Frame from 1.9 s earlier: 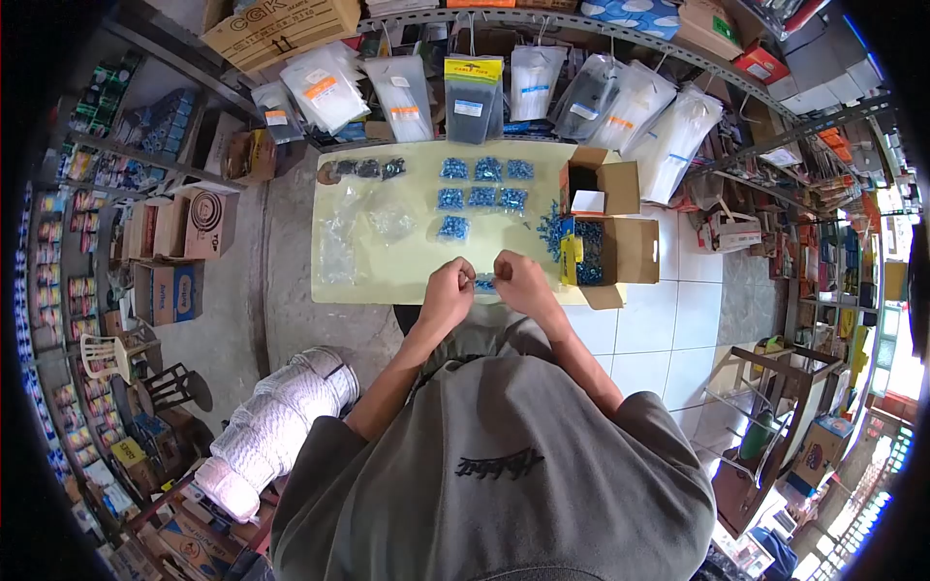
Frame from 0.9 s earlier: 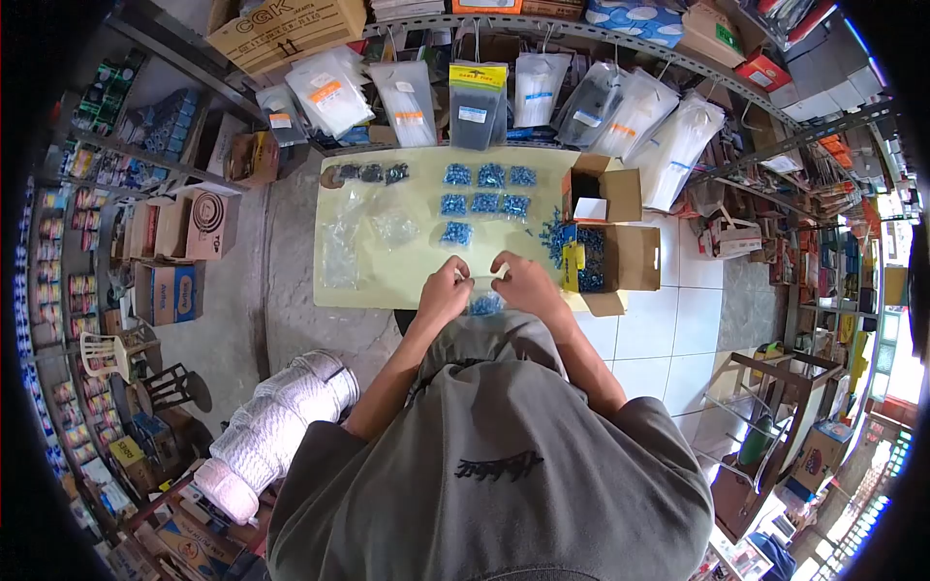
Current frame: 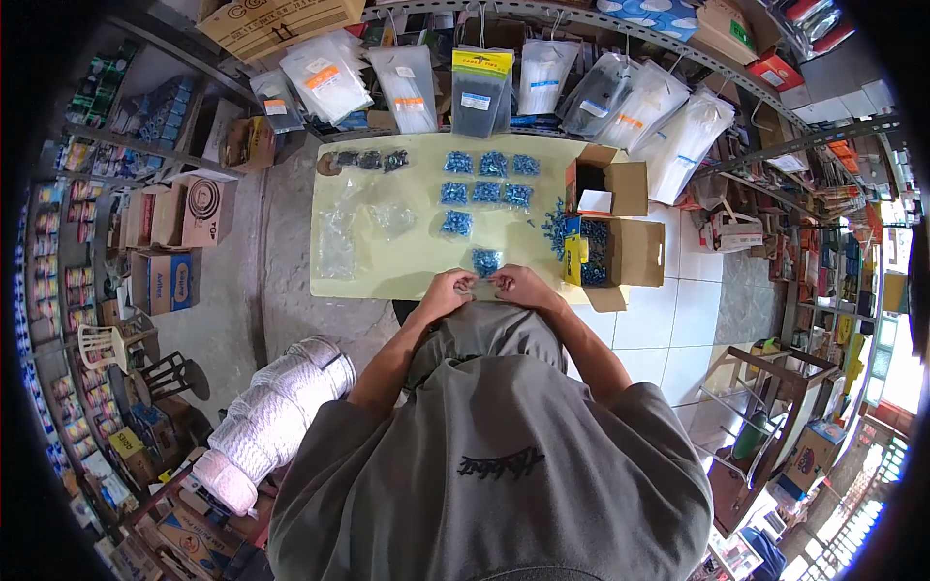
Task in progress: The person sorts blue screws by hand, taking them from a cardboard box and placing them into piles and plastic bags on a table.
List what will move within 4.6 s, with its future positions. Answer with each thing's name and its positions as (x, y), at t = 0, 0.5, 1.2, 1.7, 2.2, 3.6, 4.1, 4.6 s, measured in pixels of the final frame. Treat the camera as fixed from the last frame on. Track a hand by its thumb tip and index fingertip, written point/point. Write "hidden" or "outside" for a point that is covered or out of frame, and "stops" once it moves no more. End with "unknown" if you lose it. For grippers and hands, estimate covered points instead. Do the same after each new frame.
small plastic bag filled with blue screws: (487, 263) (487, 259) (489, 267) (486, 267) (492, 260) (489, 220) stops
clear plastic bag: hidden hidden hidden hidden hidden hidden (339, 201) (397, 208)
left hand: (476, 294)/(476, 278) (484, 273)/(479, 261) (484, 262)/(472, 261) (472, 257)/(467, 258) (471, 261)/(477, 263) (404, 238)/(396, 227) (350, 208)/(349, 206) (387, 204)/(391, 204)
right hand: (498, 293)/(493, 282) (497, 266)/(498, 259) (496, 258)/(501, 254) (503, 261)/(492, 249) (495, 272)/(497, 255) (500, 239)/(507, 228) (523, 264)/(525, 253) (494, 236)/(492, 218)

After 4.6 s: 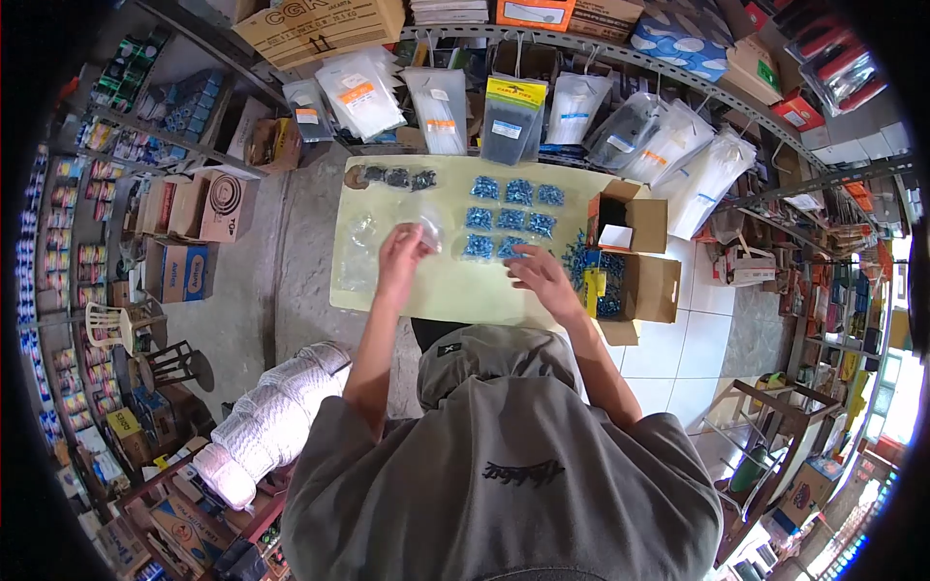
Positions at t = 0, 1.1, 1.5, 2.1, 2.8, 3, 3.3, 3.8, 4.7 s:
clear plastic bag: (426, 232) (508, 286) (517, 305) (514, 310) (508, 296) (507, 298) (516, 304) (513, 310) (502, 293)
left hand: (416, 228)/(419, 229) (490, 261)/(503, 263) (496, 288)/(505, 284) (489, 293)/(499, 288) (490, 300)/(495, 289) (489, 294)/(496, 284) (490, 302)/(499, 291) (498, 318)/(510, 297) (489, 319)/(500, 274)
right hand: (518, 268)/(517, 250) (530, 299)/(530, 260) (529, 308)/(530, 267) (522, 312)/(524, 269) (524, 304)/(525, 263) (529, 303)/(530, 264) (534, 300)/(536, 258) (531, 301)/(532, 260) (537, 295)/(546, 247)

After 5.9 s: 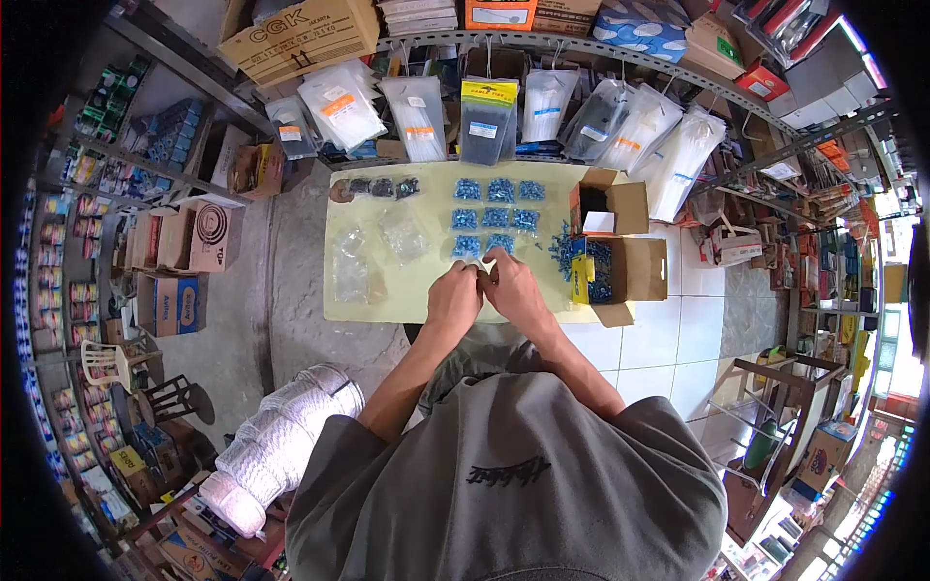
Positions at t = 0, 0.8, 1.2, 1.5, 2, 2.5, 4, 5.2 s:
clear plastic bag: (481, 272) (482, 285) (482, 288) (474, 294) (474, 292) (488, 287) (488, 287) (481, 292)
left hand: (476, 285)/(475, 277) (498, 310)/(481, 256) (493, 300)/(484, 262) (486, 305)/(473, 269) (489, 300)/(477, 269) (504, 293)/(497, 267) (504, 290)/(498, 269) (494, 295)/(488, 278)
right hand: (488, 277)/(491, 257) (498, 286)/(501, 266) (505, 274)/(510, 262) (543, 254)/(542, 243) (535, 247)/(533, 241) (506, 281)/(506, 272) (506, 279)/(503, 271) (542, 239)/(545, 235)

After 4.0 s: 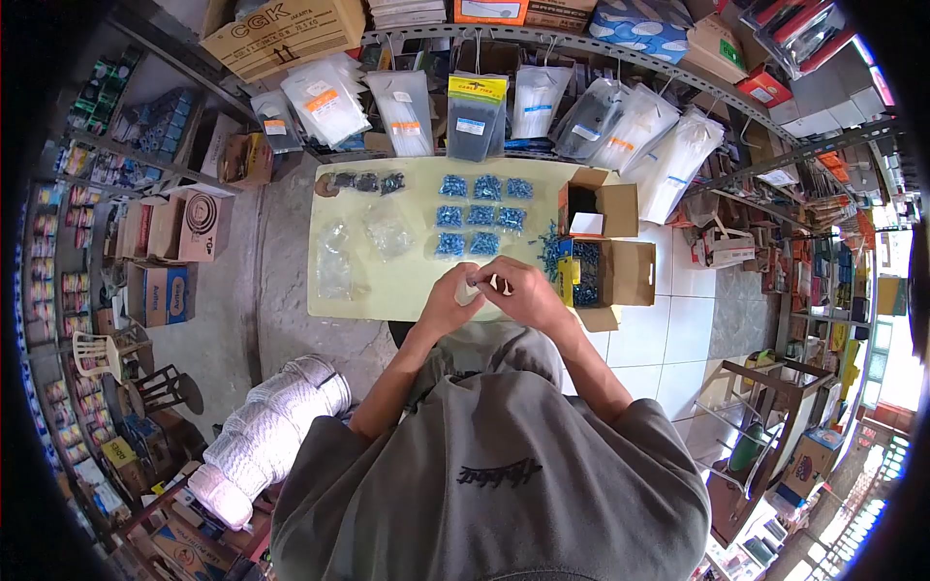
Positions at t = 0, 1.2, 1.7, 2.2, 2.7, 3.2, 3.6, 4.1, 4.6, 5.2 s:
clear plastic bag: (468, 290) (461, 296) (468, 290) (474, 288) (478, 294) (475, 293) (484, 278) (483, 286) (473, 279) (478, 285)
left hand: (484, 294)/(479, 272) (474, 300)/(468, 281) (482, 294)/(476, 276) (489, 294)/(482, 276) (493, 298)/(486, 282) (493, 297)/(484, 281) (506, 286)/(496, 263) (502, 292)/(493, 274) (487, 285)/(480, 270) (488, 295)/(484, 275)
right hand: (485, 286)/(482, 277) (528, 239)/(531, 235) (488, 273)/(492, 261) (528, 245)/(530, 233) (541, 239)/(536, 232) (531, 230)/(530, 223) (500, 265)/(499, 254) (512, 249)/(511, 240) (543, 229)/(544, 224) (544, 225)/(544, 223)

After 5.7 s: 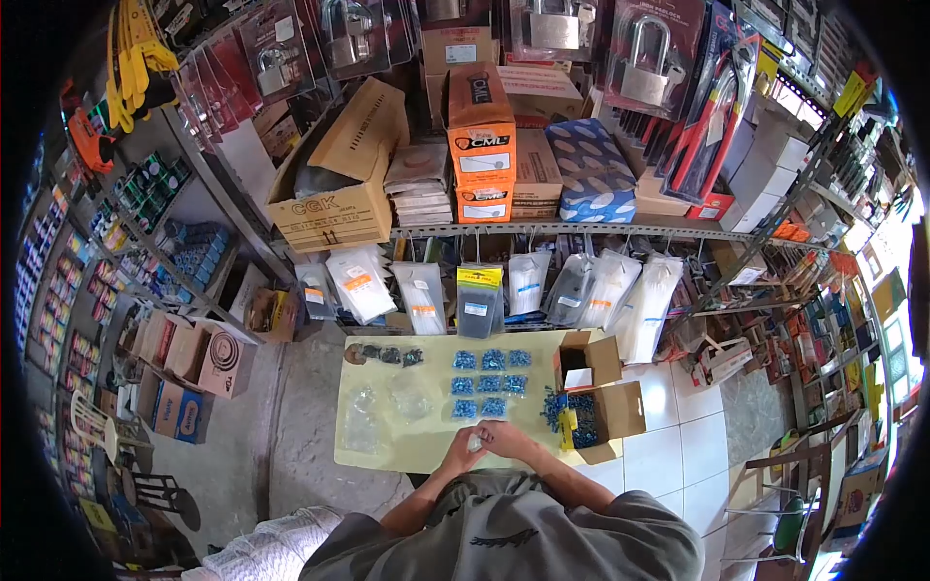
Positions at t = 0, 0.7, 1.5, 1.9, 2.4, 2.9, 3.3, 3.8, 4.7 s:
left hand: (489, 449)/(477, 430) (479, 443)/(473, 429) (473, 438)/(471, 430) (473, 439)/(473, 432) (475, 441)/(476, 434) (474, 440)/(475, 432) (472, 443)/(478, 437) stops
right hand: (483, 437)/(480, 430) (482, 439)/(477, 432) (543, 409)/(542, 401) (541, 411)/(540, 409) (483, 440)/(481, 435) (482, 443)/(480, 434) (523, 415)/(522, 409) (541, 419)/(540, 416) (491, 422)/(490, 415)

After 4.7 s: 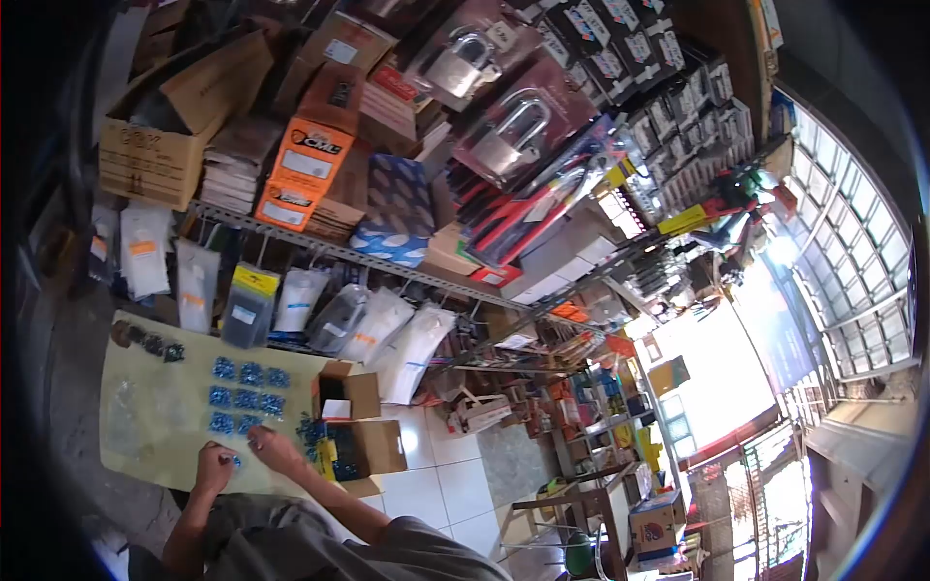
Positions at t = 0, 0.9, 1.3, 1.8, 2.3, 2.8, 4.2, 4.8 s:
right hand: (252, 443)/(251, 435) (234, 461)/(232, 454) (231, 455)/(230, 452) (298, 434)/(300, 423) (303, 426)/(302, 423) (250, 445)/(249, 436) (303, 441)/(303, 432) (298, 436)/(296, 426)

